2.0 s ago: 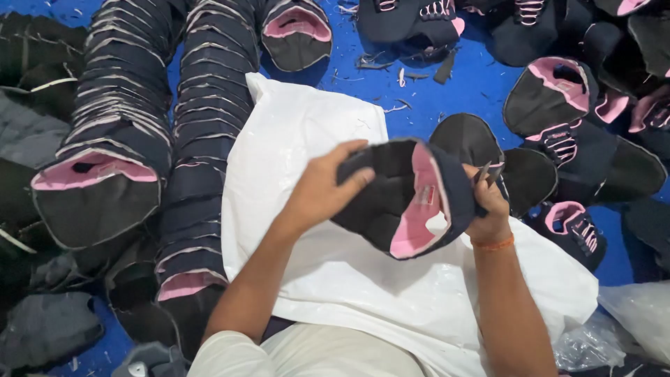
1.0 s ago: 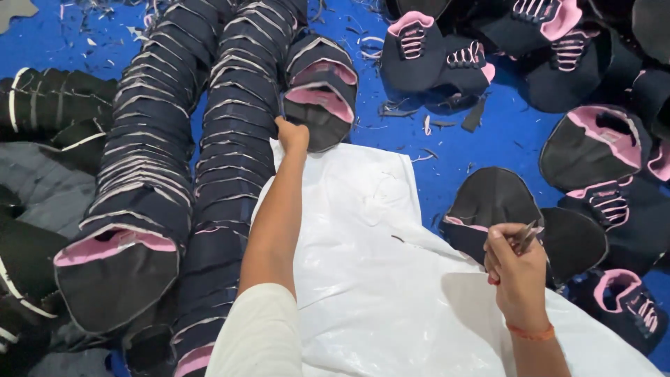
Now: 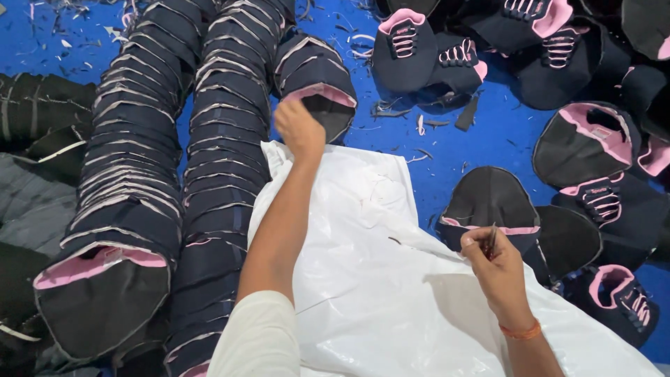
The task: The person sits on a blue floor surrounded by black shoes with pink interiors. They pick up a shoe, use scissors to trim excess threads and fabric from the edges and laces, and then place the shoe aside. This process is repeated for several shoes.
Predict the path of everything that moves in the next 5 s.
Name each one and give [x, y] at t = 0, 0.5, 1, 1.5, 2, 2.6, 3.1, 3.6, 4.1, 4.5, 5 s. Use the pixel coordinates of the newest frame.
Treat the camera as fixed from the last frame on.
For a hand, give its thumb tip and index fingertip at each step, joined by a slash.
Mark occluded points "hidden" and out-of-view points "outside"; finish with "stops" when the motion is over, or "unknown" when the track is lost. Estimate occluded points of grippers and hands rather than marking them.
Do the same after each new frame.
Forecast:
black shoe upper with pink lining: [317, 96] [311, 88] [309, 75] [298, 102] stops
black shoe upper with pink lining: [490, 209] [490, 209] [490, 209] [490, 209] [485, 212] [466, 243] [442, 237] [458, 239] [459, 234] [460, 234] [470, 256]
small thread scissors with red handle: [491, 242] [484, 242] [475, 236] [509, 246] [567, 260] [533, 242] [526, 230] [542, 235] [546, 237] [541, 236] [483, 238]
left hand: [305, 119]/[297, 108] [351, 110]/[331, 67] [333, 82]/[329, 46] [383, 176]/[397, 169] [474, 252]/[468, 220] [445, 243]/[450, 230] [404, 216]/[424, 179] [418, 229]/[432, 182] [413, 233]/[435, 185] [420, 224]/[427, 179] [455, 243]/[459, 230]
right hand: [467, 239]/[465, 239] [458, 238]/[460, 237] [456, 237]/[457, 233] [487, 232]/[487, 235] [536, 242]/[541, 239] [501, 240]/[499, 221] [493, 249]/[489, 212] [500, 229]/[508, 211] [503, 232]/[510, 220] [498, 235]/[505, 219] [465, 242]/[478, 220]

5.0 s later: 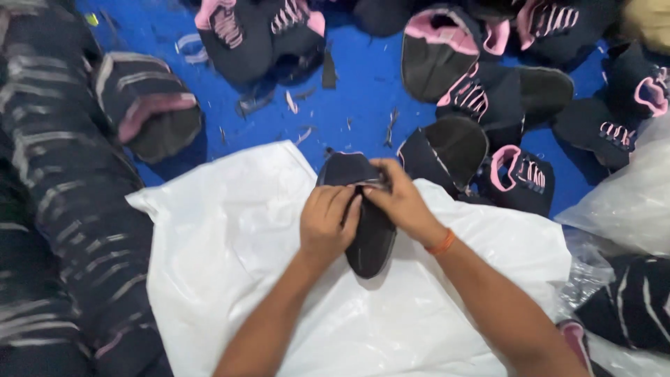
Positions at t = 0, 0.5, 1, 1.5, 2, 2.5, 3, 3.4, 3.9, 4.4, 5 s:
black shoe upper with pink lining: [361, 209] [343, 225] [370, 195] [334, 222] outside hidden hidden hidden hidden hidden hidden
black shoe upper with pink lining: [445, 154] [445, 154] [445, 154] [445, 154] [445, 154] [422, 164] [377, 139] [354, 190] [360, 190] [379, 181] [373, 189]
small thread scissors with red handle: [381, 178] [423, 176] [470, 173] [523, 170] [512, 170] [504, 155] [511, 157] [491, 155] [466, 152] [440, 150] hidden
left hand: [356, 197]/[351, 186] [344, 203]/[345, 195] [354, 219]/[369, 200] [330, 200]/[327, 168] outside [420, 205]/[431, 181] [407, 147]/[395, 139] [388, 247]/[392, 239] [324, 202]/[322, 167] [342, 225]/[332, 174] [332, 225]/[328, 178]
right hand: [367, 189]/[371, 163] [357, 208]/[363, 176] [392, 171]/[397, 150] [518, 141]/[523, 144] [493, 151]/[503, 151] [493, 140]/[491, 142] [498, 141]/[492, 143] [375, 192]/[367, 179] [391, 190]/[388, 179] [416, 153]/[407, 144] [404, 171]/[403, 150]

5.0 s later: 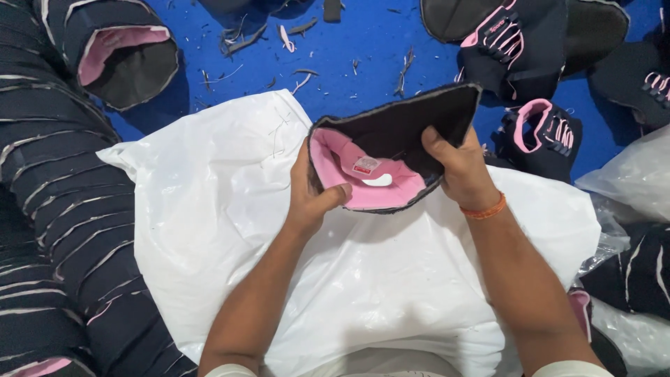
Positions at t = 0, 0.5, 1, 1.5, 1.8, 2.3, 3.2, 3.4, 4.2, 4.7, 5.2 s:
black shoe upper with pink lining: [389, 152] [383, 165] [387, 119] [335, 121] [352, 131] [372, 180] [373, 167] [374, 165] [80, 341] [46, 352] hidden
small thread scissors with red handle: hidden hidden [459, 106] [461, 125] [441, 120] [434, 110] [439, 128] [437, 125] hidden hidden [359, 186]
left hand: [342, 193]/[337, 139] [340, 194]/[326, 125] [330, 161]/[328, 111] [329, 180]/[346, 151] [364, 199]/[380, 180] [331, 200]/[329, 167] [329, 176]/[332, 143] [328, 174]/[331, 143] outside outside [79, 323]/[48, 295]
right hand: [427, 132]/[427, 106] [431, 146]/[410, 132] [426, 108]/[418, 94] [426, 115]/[440, 108] [400, 142]/[401, 124] [422, 119]/[406, 123] [397, 139]/[403, 108] [393, 137]/[399, 106] [402, 120]/[404, 107] [378, 178]/[374, 160] [360, 188]/[361, 184]

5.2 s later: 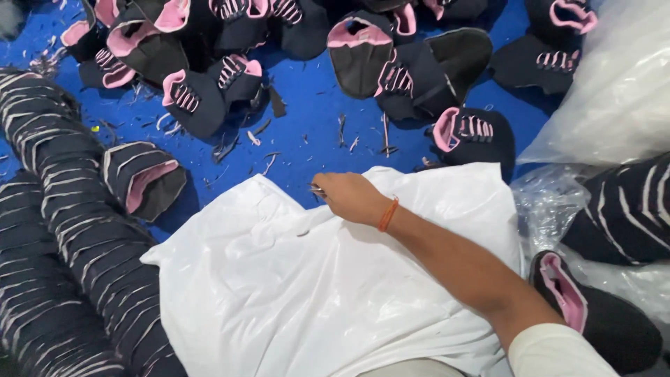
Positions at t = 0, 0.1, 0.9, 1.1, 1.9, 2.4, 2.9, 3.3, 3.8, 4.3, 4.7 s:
black shoe upper with pink lining: [193, 104] [193, 104] [193, 104] [193, 104] [193, 104] [178, 84] [270, 192] [276, 163] [265, 159] [273, 152] [284, 143]
small thread scissors with red handle: [318, 192] [320, 190] [326, 197] [326, 198] [323, 195] [323, 193] [325, 150] [340, 134] [330, 146] [338, 140] [349, 126]
left hand: [126, 338]/[103, 317] [162, 316]/[147, 293] [331, 230]/[332, 218] [331, 229]/[332, 221] [266, 171]/[271, 160] [201, 109]/[195, 100] [245, 181]/[209, 147] [293, 206]/[296, 188] [253, 194]/[248, 178] [265, 184]/[262, 178] [243, 190]/[258, 206]
right hand: [319, 193]/[320, 190] [322, 191]/[320, 186] [345, 200]/[341, 195] [343, 200]/[342, 196] [341, 197]/[336, 192] [344, 192]/[336, 188] [312, 162]/[307, 144] [320, 144]/[322, 143] [314, 144]/[320, 144] [321, 137]/[327, 136] [332, 128]/[336, 130]

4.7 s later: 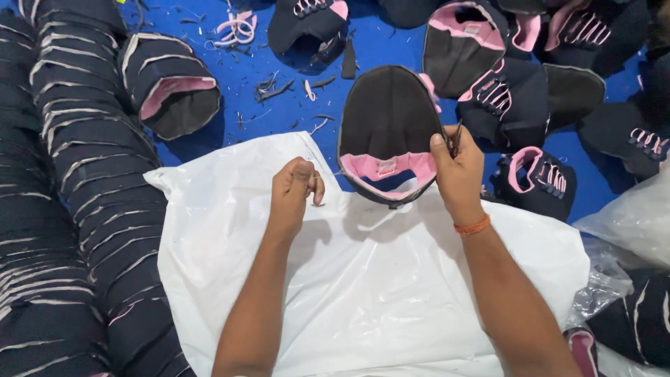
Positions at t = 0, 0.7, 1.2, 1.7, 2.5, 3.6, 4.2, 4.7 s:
black shoe upper with pink lining: [388, 136] [346, 165] [347, 158] [341, 173] [355, 175] [300, 164] [310, 162] [311, 161]
small thread scissors with red handle: [454, 141] [441, 142] [387, 174] [359, 183] [358, 181] [383, 172] [368, 181] [383, 172]
left hand: [305, 163]/[310, 185] [349, 194]/[342, 185] [341, 177]/[341, 169] [333, 171]/[332, 171] [341, 178]/[341, 176] [354, 180]/[346, 165] [357, 194]/[352, 175] [360, 190]/[355, 178]
right hand: [435, 136]/[435, 139] [429, 136]/[416, 141] [361, 182]/[375, 170] [360, 194]/[368, 178] [362, 186]/[363, 181] [371, 184]/[384, 165] [361, 192]/[373, 174] [374, 180]/[381, 173]

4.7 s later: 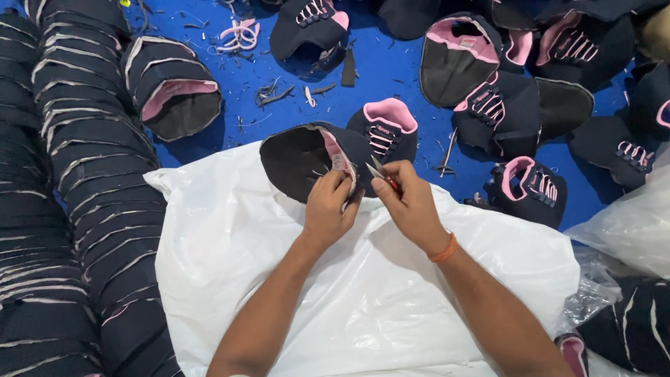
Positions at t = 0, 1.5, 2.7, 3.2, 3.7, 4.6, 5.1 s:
black shoe upper with pink lining: [314, 162] [316, 153] [333, 182] [355, 146] [365, 165] [383, 129] [367, 141]
small thread scissors with red handle: [382, 175] [374, 174] [359, 185] [426, 160] [425, 168] [431, 166] [424, 164]
left hand: [359, 194]/[355, 181] [353, 194]/[358, 176] [340, 178]/[337, 175] [325, 203]/[332, 159] [349, 201]/[351, 166] [340, 175]/[338, 161] [331, 172]/[335, 165]
right hand: [374, 183]/[380, 177] [375, 177]/[377, 177] [376, 184]/[371, 172] [411, 166]/[405, 149] [396, 195]/[393, 150] [395, 175]/[400, 169] [425, 168]/[416, 159]

